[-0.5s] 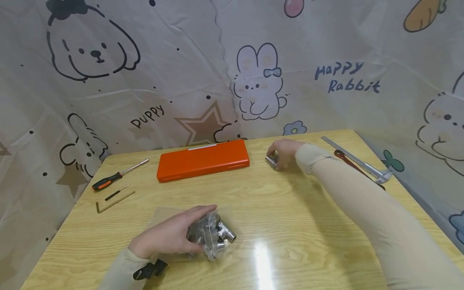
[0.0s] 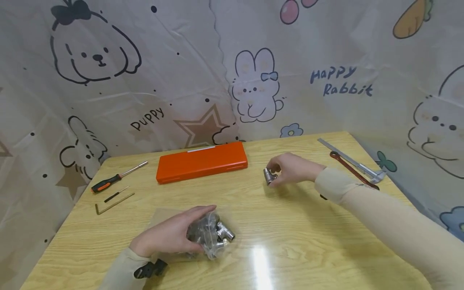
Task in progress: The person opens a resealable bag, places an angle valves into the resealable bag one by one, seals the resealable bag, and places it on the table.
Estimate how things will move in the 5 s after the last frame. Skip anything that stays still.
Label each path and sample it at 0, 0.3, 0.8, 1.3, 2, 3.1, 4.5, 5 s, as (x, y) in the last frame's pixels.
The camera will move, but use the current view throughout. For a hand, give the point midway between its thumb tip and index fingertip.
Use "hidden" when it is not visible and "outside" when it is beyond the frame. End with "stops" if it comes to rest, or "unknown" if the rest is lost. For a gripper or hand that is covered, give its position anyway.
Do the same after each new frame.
silver angle valve: (270, 176) (257, 208) (207, 228) hidden hidden hidden hidden hidden
silver angle valve: hidden (333, 179) (333, 179) (333, 179) hidden (301, 190) hidden hidden
right hand: (267, 179) (253, 209) (204, 233) (210, 225) (305, 175) (299, 190) (207, 228) (226, 233)

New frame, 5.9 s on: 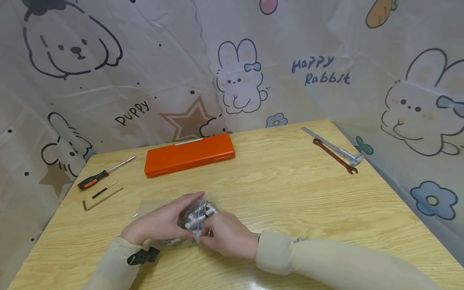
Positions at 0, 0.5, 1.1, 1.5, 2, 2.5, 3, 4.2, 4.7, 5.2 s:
clear resealable plastic bag: (191, 220) (185, 224) (193, 220) (218, 190) (248, 186) (246, 184) (247, 186) (254, 191) (255, 197) (255, 199)
left hand: (201, 212) (213, 185) (208, 175) (191, 150) (211, 155) (210, 153) (208, 158) (218, 163) (221, 166) (225, 170)
right hand: (202, 239) (218, 232) (236, 210) (261, 169) (280, 151) (274, 149) (281, 152) (266, 148) (231, 167) (230, 169)

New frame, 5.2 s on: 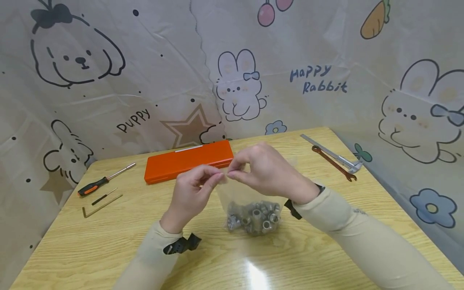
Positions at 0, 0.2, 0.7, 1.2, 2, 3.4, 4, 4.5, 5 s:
right hand: (229, 175) (231, 175) (241, 173) (241, 175) (245, 178) (274, 174) (276, 171) (281, 169) (285, 169)

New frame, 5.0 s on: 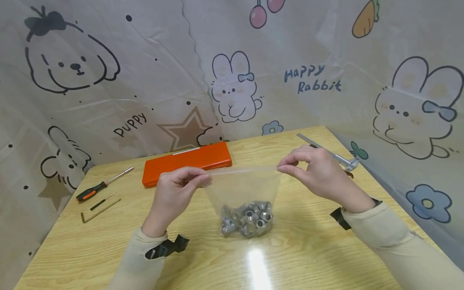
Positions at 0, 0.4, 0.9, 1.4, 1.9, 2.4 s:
clear resealable plastic bag: (245, 201) (247, 203) (257, 243) (251, 216) (249, 210) (250, 209)
left hand: (210, 178) (210, 184) (213, 198) (226, 175) (225, 178) (219, 182)
right hand: (279, 169) (284, 170) (291, 188) (271, 168) (266, 171) (265, 172)

